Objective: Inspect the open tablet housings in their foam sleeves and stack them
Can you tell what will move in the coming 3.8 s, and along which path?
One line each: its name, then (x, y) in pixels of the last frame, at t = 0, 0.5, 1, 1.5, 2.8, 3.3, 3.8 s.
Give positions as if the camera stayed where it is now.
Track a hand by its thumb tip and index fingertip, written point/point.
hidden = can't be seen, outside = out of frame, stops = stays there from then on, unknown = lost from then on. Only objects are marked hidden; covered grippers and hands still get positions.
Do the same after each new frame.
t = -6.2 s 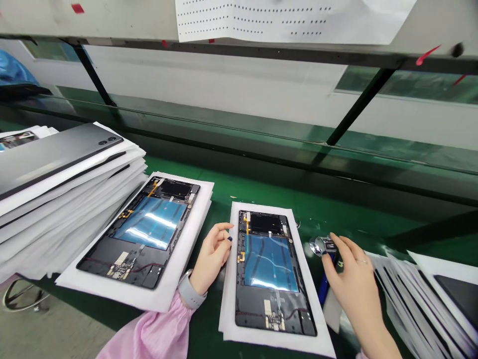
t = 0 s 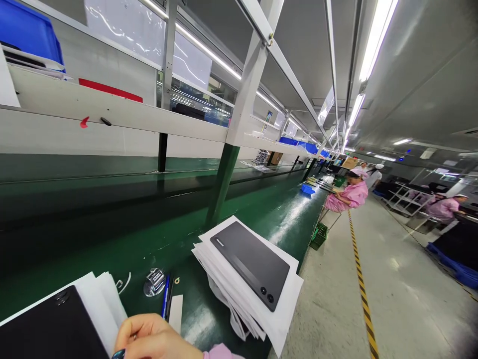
black tablet housing on white foam sleeve: (52, 334) (53, 339) outside outside outside outside outside
right hand: outside/(120, 356) (116, 355)/(123, 335) (112, 340)/(119, 343) (121, 317)/(119, 308) (102, 358)/(100, 332) unknown

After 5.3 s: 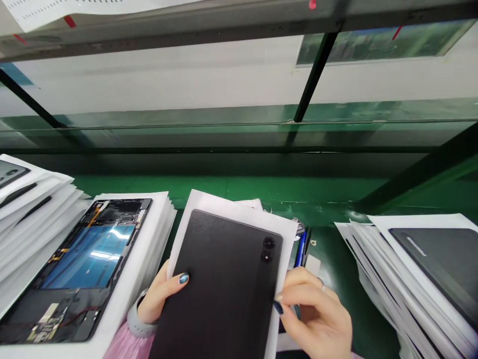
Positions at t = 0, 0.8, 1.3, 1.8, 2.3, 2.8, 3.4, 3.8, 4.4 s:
black tablet housing on white foam sleeve: (220, 294) (217, 295) (210, 283) (207, 285) (210, 288) (215, 308) stops
left hand: (189, 272)/(193, 250) (187, 271)/(195, 256) (180, 256)/(183, 240) (180, 257)/(186, 243) (183, 262)/(184, 258) (184, 285)/(195, 269) (183, 289)/(190, 273) (188, 285)/(192, 275) (197, 283)/(198, 278)
right hand: (280, 297)/(279, 306) (280, 291)/(277, 299) (308, 253)/(306, 254) (298, 246)/(297, 249) (304, 247)/(307, 249) (298, 298)/(284, 283) (301, 308)/(292, 302) (293, 284)/(280, 283) (293, 258)/(267, 272)

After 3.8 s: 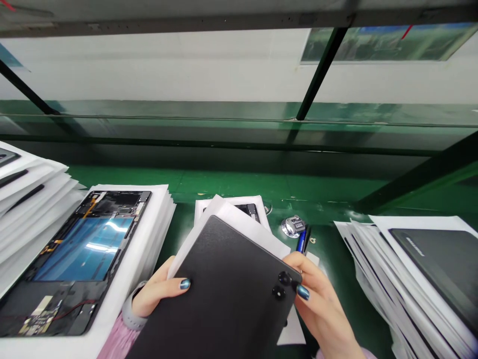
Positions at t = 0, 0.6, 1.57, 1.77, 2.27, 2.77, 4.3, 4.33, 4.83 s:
black tablet housing on white foam sleeve: (218, 302) (220, 305) (203, 256) (209, 255) (212, 258) (211, 261) (224, 266) stops
left hand: (189, 279)/(192, 269) (198, 278)/(199, 272) (168, 236)/(200, 227) (170, 234)/(202, 225) (180, 236)/(203, 232) (180, 236)/(201, 225) (177, 234)/(205, 239) stops
right hand: (298, 281)/(283, 279) (297, 255)/(269, 268) (203, 335)/(183, 318) (200, 326)/(184, 299) (257, 277)/(252, 285) (260, 290)/(259, 302) (266, 268)/(260, 264) (267, 267)/(261, 262) (277, 249)/(253, 238)

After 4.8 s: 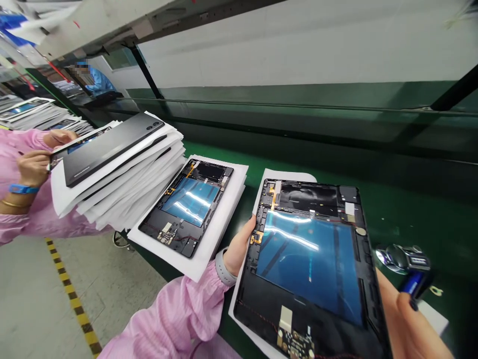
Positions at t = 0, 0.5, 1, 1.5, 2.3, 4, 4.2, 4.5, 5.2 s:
black tablet housing on white foam sleeve: (308, 267) (313, 269) (313, 270) (343, 276) (338, 280) (326, 286) (320, 285) (322, 289) (321, 290)
left hand: (261, 211)/(288, 225) (272, 221)/(295, 226) (271, 221)/(295, 228) (288, 253)/(296, 236) (297, 263)/(302, 236) (274, 255)/(287, 236) (271, 245)/(288, 235) (271, 242)/(286, 231) (269, 242)/(278, 235)

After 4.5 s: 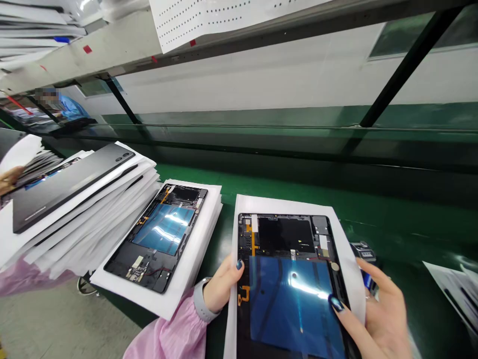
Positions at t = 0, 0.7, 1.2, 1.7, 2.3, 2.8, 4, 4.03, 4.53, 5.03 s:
black tablet housing on white foam sleeve: (291, 299) (292, 300) (286, 290) (284, 281) stops
left hand: (240, 260)/(258, 246) (241, 260)/(252, 251) (246, 244)/(254, 242) (250, 242)/(243, 220) (248, 245)/(245, 225) (251, 246)/(245, 226) stops
right hand: (335, 295)/(327, 293) (334, 285)/(346, 325) (334, 274)/(329, 264) (322, 268)/(320, 262) (390, 266)/(361, 243) (389, 269)/(357, 243) (373, 282)/(360, 278) (373, 283)/(361, 279) (377, 284)/(369, 282) (381, 290)/(378, 290)

